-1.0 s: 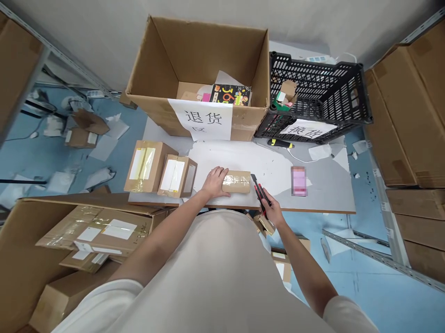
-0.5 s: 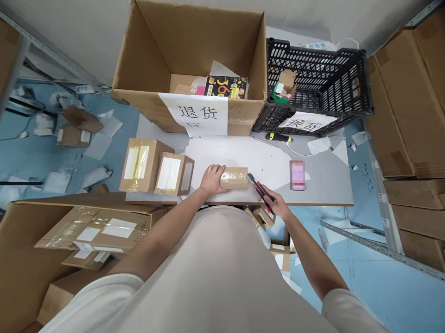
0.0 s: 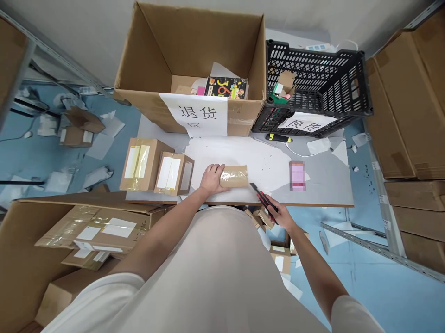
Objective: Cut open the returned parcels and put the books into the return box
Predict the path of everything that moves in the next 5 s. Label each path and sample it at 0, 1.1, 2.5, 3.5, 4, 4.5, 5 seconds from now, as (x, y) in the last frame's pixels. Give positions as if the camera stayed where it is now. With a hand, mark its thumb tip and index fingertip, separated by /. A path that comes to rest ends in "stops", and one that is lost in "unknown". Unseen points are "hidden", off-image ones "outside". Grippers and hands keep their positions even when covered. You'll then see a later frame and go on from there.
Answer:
small taped cardboard parcel: (234, 177) (230, 176) (230, 178) (224, 177) (227, 181) (228, 179) (226, 174)
red and black utility knife: (264, 201) (248, 197) (255, 192) (249, 183) (250, 179) (252, 185) (249, 170)
left hand: (230, 191)/(225, 167) (228, 164)/(230, 153) (228, 190)/(227, 167) (214, 190)/(204, 173) (208, 181)/(209, 176) (210, 191)/(210, 187) (219, 183)/(221, 177)
right hand: (269, 207)/(267, 195) (248, 196)/(247, 196) (256, 198)/(253, 192) (248, 187)/(247, 184) (248, 183)/(248, 181) (249, 191)/(249, 189) (248, 176)/(249, 173)

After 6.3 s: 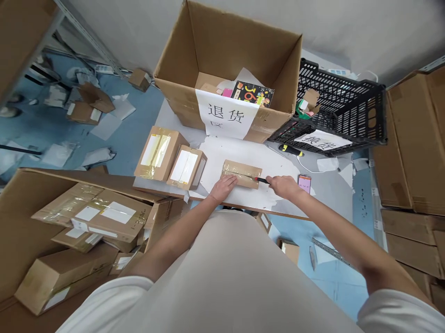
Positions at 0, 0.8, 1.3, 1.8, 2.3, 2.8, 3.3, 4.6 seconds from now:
red and black utility knife: (264, 180) (274, 193) (278, 200) (270, 200) (262, 200) (277, 173) (273, 191) (279, 201)
left hand: (233, 185)/(240, 182) (240, 189)/(242, 164) (241, 186)/(241, 161) (235, 189)/(235, 177) (237, 189)/(247, 159) (236, 183)/(226, 165) (241, 187)/(242, 162) (243, 186)/(241, 164)
right hand: (272, 186)/(269, 184) (272, 196)/(268, 188) (279, 205)/(274, 198) unknown

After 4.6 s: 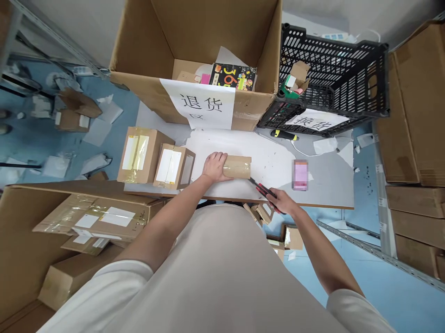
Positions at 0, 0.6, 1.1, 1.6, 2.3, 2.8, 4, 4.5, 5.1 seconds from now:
small taped cardboard parcel: (236, 167) (231, 164) (230, 166) (230, 160) (231, 170) (230, 164) hidden (208, 168) (208, 168)
red and black utility knife: (266, 192) (259, 176) (260, 185) stops
orange book with landscape cover: hidden hidden hidden hidden hidden hidden (210, 161) (251, 159) (242, 153)
white wrapping sheet: hidden hidden hidden (232, 161) (232, 161) (220, 163) (207, 145) (224, 81) (200, 132)
left hand: (232, 179)/(228, 156) (227, 178)/(233, 170) (226, 179)/(233, 173) (232, 175)/(229, 164) (228, 181)/(232, 178) (217, 183)/(222, 174) (190, 152)/(205, 148) (190, 77)/(196, 77) (190, 139)/(193, 134)
right hand: (265, 194)/(269, 198) (261, 186)/(264, 177) (240, 163)/(236, 156) (240, 146)/(241, 150) (231, 170)/(225, 166) (232, 160)/(230, 159) (234, 171)/(237, 157) (254, 170)/(260, 164) (244, 164)/(250, 159)

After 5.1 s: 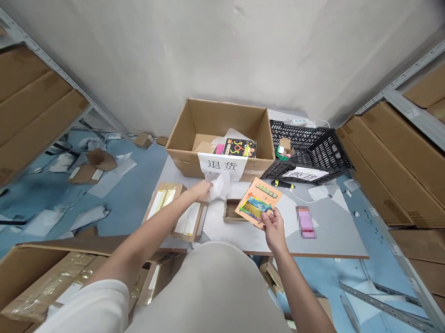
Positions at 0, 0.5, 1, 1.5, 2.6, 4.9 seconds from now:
orange book with landscape cover: (259, 203) (244, 212) (254, 230) (252, 220) (248, 215) hidden
left hand: (213, 192)/(215, 187) (230, 223)/(235, 216) (244, 236)/(252, 233) (244, 244)/(244, 235) (235, 236)/(240, 234) unknown
right hand: (263, 212)/(265, 207) (263, 201)/(258, 199) (271, 215)/(259, 205) (269, 209)/(265, 202) (267, 198)/(262, 199) unknown

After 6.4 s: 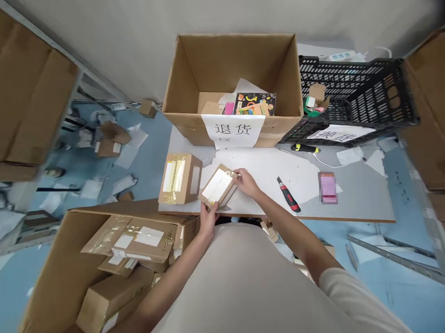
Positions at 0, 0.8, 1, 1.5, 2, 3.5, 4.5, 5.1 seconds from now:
red and black utility knife: (289, 195) (289, 195) (289, 195) (289, 195) (289, 195) (289, 195) (286, 193) (256, 188)
small cardboard parcel with white labels: (219, 187) (252, 184) (252, 182) (250, 189) stops
left hand: (216, 201)/(210, 196) (236, 194)/(233, 180) (238, 190)/(235, 179) (238, 193)/(236, 185) (236, 204)/(233, 191) (234, 192)/(233, 188) (239, 197)/(232, 187) (243, 204)/(252, 198)
right hand: (233, 180)/(232, 173) (266, 201)/(270, 191) (265, 197)/(267, 189) (268, 192)/(264, 189) (267, 205)/(266, 192) (271, 193)/(269, 194) (280, 193)/(282, 188) (266, 192)/(250, 187)

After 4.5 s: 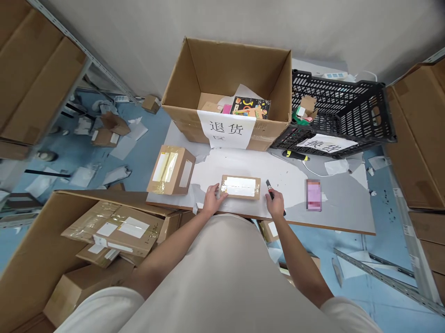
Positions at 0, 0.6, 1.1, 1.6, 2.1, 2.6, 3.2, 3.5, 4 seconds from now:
red and black utility knife: (273, 196) (243, 187) (249, 187) (282, 194) (273, 206) (273, 204) (274, 198) (274, 203) (282, 203)
small cardboard parcel with white labels: (241, 188) (240, 187) (240, 187) (242, 186) (246, 187) (246, 183) (246, 184) (246, 184) (243, 175)
left hand: (226, 194)/(220, 184) (229, 201)/(239, 197) (229, 202)/(238, 197) (237, 200)/(241, 193) (241, 202)/(241, 176) (243, 198)/(241, 174) (243, 197)/(240, 174) (243, 197)/(240, 174) (246, 190)/(231, 169)
right hand: (266, 195)/(269, 190) (251, 191)/(236, 185) (254, 191)/(242, 188) (289, 201)/(284, 190) (275, 208)/(274, 199) (276, 206)/(273, 198) (275, 198)/(274, 190) (278, 204)/(273, 196) (283, 203)/(283, 195)

